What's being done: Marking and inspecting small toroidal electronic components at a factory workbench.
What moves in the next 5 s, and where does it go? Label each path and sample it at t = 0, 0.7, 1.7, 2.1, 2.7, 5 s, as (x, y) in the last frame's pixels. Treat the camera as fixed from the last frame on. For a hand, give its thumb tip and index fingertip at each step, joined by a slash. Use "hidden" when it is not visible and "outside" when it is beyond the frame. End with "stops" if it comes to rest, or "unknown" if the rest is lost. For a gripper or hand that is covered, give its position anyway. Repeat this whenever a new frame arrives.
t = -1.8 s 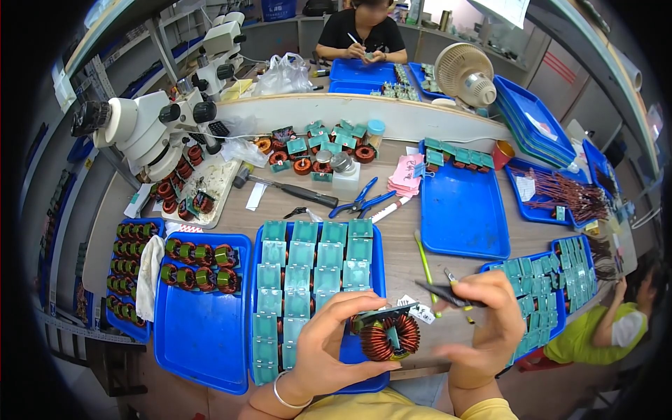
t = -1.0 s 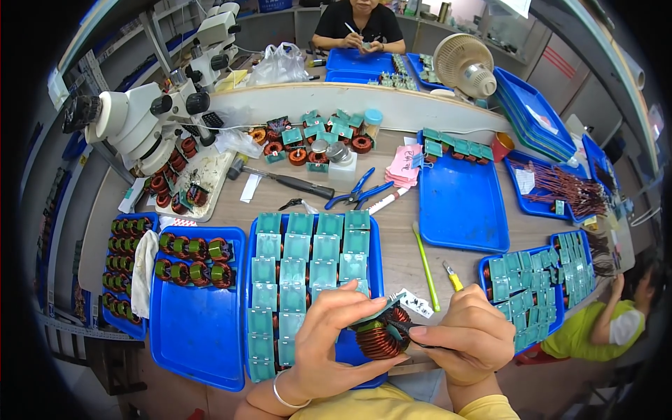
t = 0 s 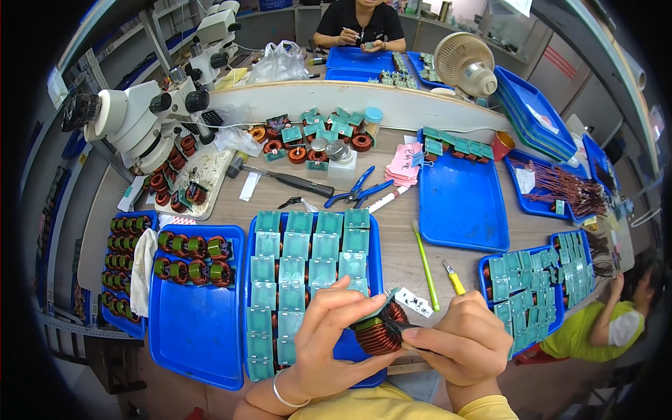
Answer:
black tweezers: (407, 336) (405, 330) (418, 339) (418, 338) (446, 324) (425, 268)
right hand: (409, 345)/(409, 330) (406, 342)/(407, 334) (409, 345)/(416, 334) (412, 343)/(416, 333) (418, 344)/(440, 315) (396, 353)/(417, 253)

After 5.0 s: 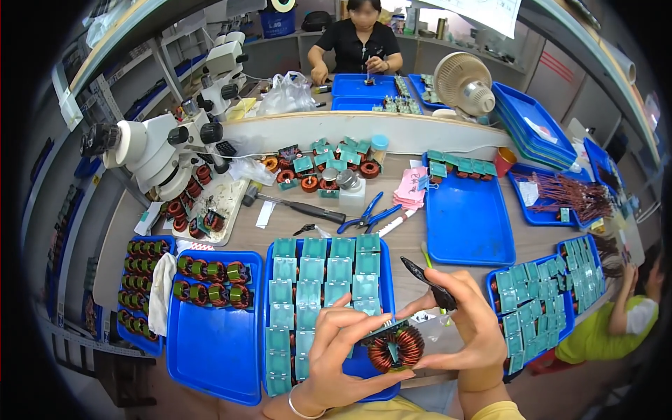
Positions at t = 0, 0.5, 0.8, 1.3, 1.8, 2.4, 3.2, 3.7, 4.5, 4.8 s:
copper-wound toroidal inductor on green base: (395, 345) (411, 346) (412, 344) (396, 331) (204, 324) (183, 311) stops
black tweezers: (430, 285) (451, 297) (445, 291) (421, 272) (478, 262) (479, 265) (420, 328) (459, 298) (441, 289) (431, 292)
copper-wound toroidal inductor on green base: hidden hidden hidden hidden (311, 390) (311, 390) (320, 360) (421, 340) (408, 349) (401, 352)
left hand: (410, 367)/(386, 317) (409, 370)/(388, 318) (411, 371)/(391, 318) (395, 353)/(400, 322) (218, 338)/(197, 312) (256, 360)/(241, 332) (310, 367)/(309, 341) (425, 361)/(411, 300) (415, 377)/(399, 311) (409, 378)/(389, 317)
right hand: (407, 362)/(422, 272) (408, 380)/(451, 290) (414, 372)/(441, 283) (394, 348)/(416, 261) (454, 326)/(477, 243) (459, 328)/(481, 247) (407, 374)/(421, 309) (426, 368)/(461, 288) (422, 366)/(438, 279) (421, 374)/(429, 280)

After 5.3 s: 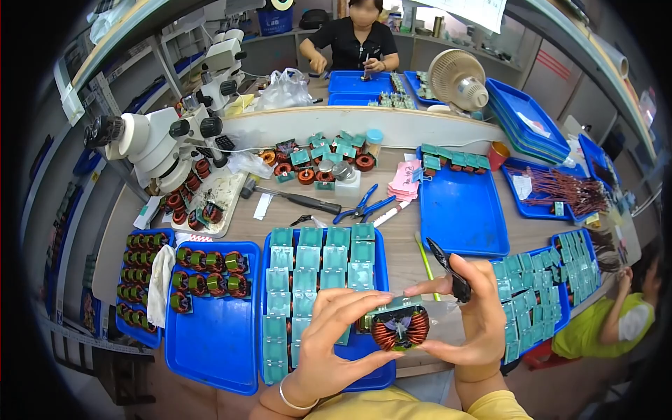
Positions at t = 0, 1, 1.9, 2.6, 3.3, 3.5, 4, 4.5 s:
black tweezers: (449, 270) (447, 265) (480, 240) (439, 272) (447, 276) (449, 276) (437, 273) (424, 250)
left hand: (398, 353)/(382, 299) (395, 335)/(375, 279) (409, 350)/(387, 291) (406, 360)/(384, 298) (405, 356)/(384, 295) (401, 356)/(387, 294) (403, 350)/(391, 293) (407, 352)/(395, 298)
right hand: (409, 347)/(445, 258) (403, 340)/(447, 253) (457, 316)/(481, 227) (404, 360)/(437, 263) (403, 350)/(448, 267) (403, 350)/(452, 266) (398, 357)/(442, 263) (421, 267)/(423, 244)

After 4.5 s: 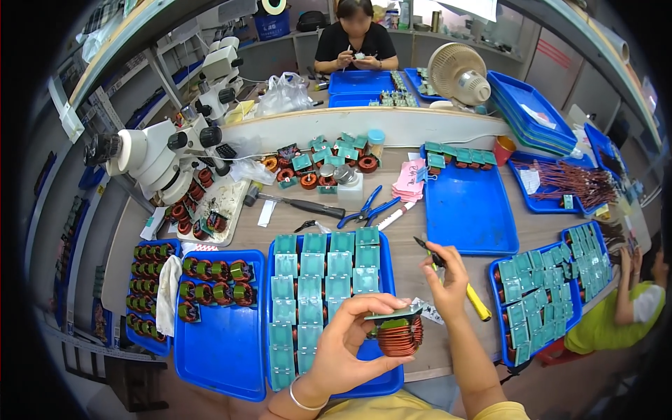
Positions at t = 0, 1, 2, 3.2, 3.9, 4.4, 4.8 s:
black tweezers: (430, 252) (428, 287) (412, 326) (413, 328) (408, 326) (420, 325) (427, 315)
copper-wound toroidal inductor on green base: (398, 332) (397, 322) (385, 327) (386, 325) (385, 324) (391, 320) (393, 322)
left hand: (411, 361)/(397, 306) (409, 353)/(388, 300) (403, 346)/(376, 306) (400, 344)/(378, 304) (397, 344)/(372, 301) (404, 348)/(373, 300) (404, 349)/(374, 298)
right hand: (427, 269)/(429, 246) (411, 344)/(423, 280) (408, 332)/(409, 316) (406, 329)/(407, 315) (406, 329)/(402, 314) (411, 324)/(416, 318) (416, 324)/(421, 305)

